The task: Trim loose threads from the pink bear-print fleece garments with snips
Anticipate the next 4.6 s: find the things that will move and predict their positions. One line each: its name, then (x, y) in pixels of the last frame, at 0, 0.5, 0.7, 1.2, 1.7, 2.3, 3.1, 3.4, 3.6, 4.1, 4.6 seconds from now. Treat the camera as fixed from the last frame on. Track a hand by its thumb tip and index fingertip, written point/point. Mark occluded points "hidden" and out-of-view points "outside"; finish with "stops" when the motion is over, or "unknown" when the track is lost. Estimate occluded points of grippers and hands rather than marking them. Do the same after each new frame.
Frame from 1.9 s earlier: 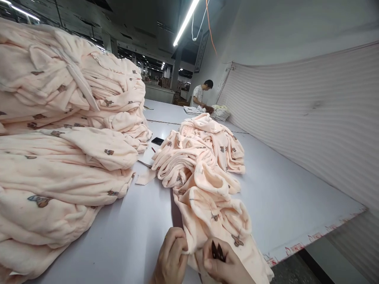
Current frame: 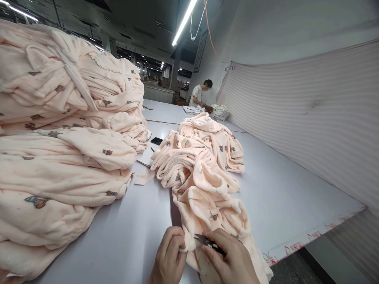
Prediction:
black thread snips: (208, 243) (210, 232) (230, 246) (221, 223) (211, 223) (215, 222) (219, 225) (239, 249) (228, 263) (236, 255) (246, 243)
pink bear-print fleece garment bundle: (203, 204) (203, 203) (203, 201) (204, 198) (205, 198) (206, 198) (210, 200) (211, 199) (210, 198) (212, 199) (214, 200)
left hand: (178, 241)/(184, 251) (189, 239)/(194, 229) (194, 230)/(199, 226) (195, 219)/(199, 223) (195, 214)/(200, 211) (194, 212)/(204, 210) (203, 214)/(210, 213) (211, 202)/(212, 198) (219, 192)/(219, 189) (208, 205)/(206, 202) (216, 242)/(213, 233)
right hand: (204, 243)/(201, 239) (200, 228)/(199, 236) (211, 236)/(210, 246) (211, 222)/(207, 223) (207, 225)/(202, 216) (210, 222)/(205, 214) (208, 228)/(208, 219) (227, 247)/(228, 257) (216, 271)/(223, 275) (227, 254)/(223, 253) (243, 242)/(236, 236)

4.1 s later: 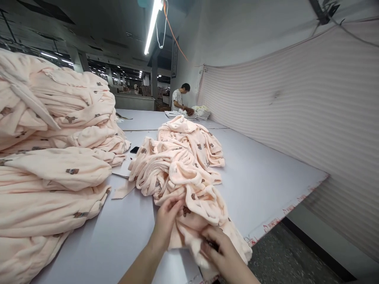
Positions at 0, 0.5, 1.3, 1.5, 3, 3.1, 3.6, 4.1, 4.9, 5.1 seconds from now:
black thread snips: (212, 245) (218, 231) (204, 235) (208, 230) (229, 231) (224, 245) (222, 216) (224, 207) (204, 234) (204, 230)
left hand: (181, 203)/(181, 201) (192, 238)/(189, 229) (191, 243)/(191, 230) (194, 241)/(192, 228) (197, 205)/(201, 199) (202, 198)/(204, 192) (200, 201)/(201, 197) (202, 236)/(205, 235) (184, 236)/(183, 237) (185, 235)/(183, 237)
right hand: (204, 247)/(201, 247) (216, 232)/(210, 227) (209, 239)/(203, 228) (210, 235)/(206, 226) (222, 229)/(217, 223) (217, 248)/(212, 233) (219, 219)/(211, 201) (221, 209)/(215, 203) (203, 237)/(197, 232) (203, 235)/(198, 231)

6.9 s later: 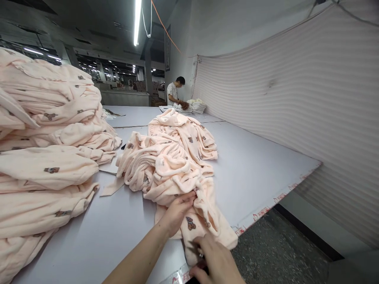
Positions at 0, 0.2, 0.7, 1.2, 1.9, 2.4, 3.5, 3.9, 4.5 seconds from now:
black thread snips: (200, 254) (204, 239) (211, 233) (205, 231) (196, 220) (201, 219) (189, 201) (173, 209) (173, 200)
pink bear-print fleece garment bundle: (179, 192) (179, 191) (178, 191) (176, 190) (172, 187) (172, 189) (169, 185) (167, 183) (165, 181)
left hand: (195, 198)/(195, 192) (185, 205)/(186, 202) (190, 231)/(192, 223) (184, 231)/(185, 223) (176, 211)/(183, 200) (184, 211)/(192, 203) (160, 211)/(162, 215) (152, 218)/(156, 219) (151, 208)/(152, 213)
right hand: (201, 257)/(196, 239) (202, 240)/(197, 240) (208, 234)/(201, 227) (202, 234)/(196, 222) (198, 222)/(194, 213) (201, 220)/(197, 214) (180, 203)/(178, 205) (168, 214)/(166, 208) (173, 202)/(171, 200)

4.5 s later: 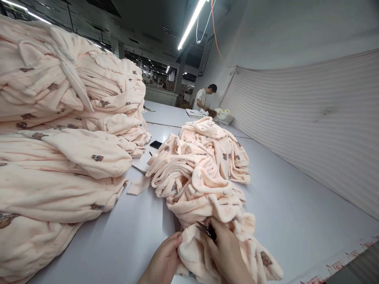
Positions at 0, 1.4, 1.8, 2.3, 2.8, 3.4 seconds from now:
black thread snips: (207, 230) (213, 244) (215, 249) (202, 246) (208, 234) (207, 239)
pink bear-print fleece garment bundle: (201, 204) (206, 227) (205, 219) (196, 211) (196, 209) (193, 214)
left hand: (184, 235)/(186, 242) (192, 253)/(192, 247) (191, 239)/(188, 243) (187, 238)/(185, 230) (179, 223)/(192, 221) (181, 224)/(191, 220)
right hand: (207, 233)/(204, 228) (200, 238)/(195, 241) (213, 251)/(205, 241) (203, 253)/(199, 240) (204, 236)/(205, 234) (203, 237)/(199, 234)

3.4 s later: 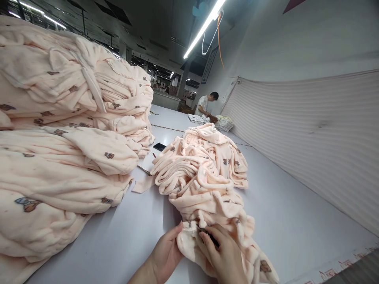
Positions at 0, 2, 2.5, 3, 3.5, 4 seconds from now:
black thread snips: (208, 236) hidden (242, 248) (241, 253) outside outside
pink bear-print fleece garment bundle: (203, 203) (215, 203) (208, 192) (176, 198) stops
pink bear-print fleece garment with cuffs: (219, 154) (219, 154) (219, 154) (214, 190) (217, 195) (221, 195)
left hand: (184, 221)/(194, 219) (197, 223)/(201, 229) (229, 213)/(221, 215) unknown

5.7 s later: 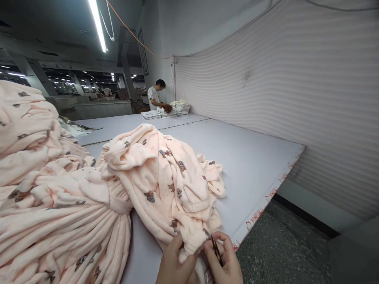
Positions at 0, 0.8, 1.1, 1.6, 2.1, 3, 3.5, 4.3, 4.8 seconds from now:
black thread snips: hidden (197, 256) (216, 239) (208, 246) (204, 251) (205, 249) (218, 224) (211, 205) (202, 206)
pink bear-print fleece garment with cuffs: (167, 185) (164, 187) (166, 189) (164, 188) (163, 189) (163, 189) (160, 189) (158, 184) (158, 183)
left hand: (196, 250)/(198, 238) (175, 258)/(175, 241) (183, 259)/(185, 250) (178, 257)/(184, 244) (178, 245)/(187, 242) (179, 246)/(188, 236) (171, 274)/(166, 278) (185, 206)/(191, 200) (184, 209)/(189, 198)

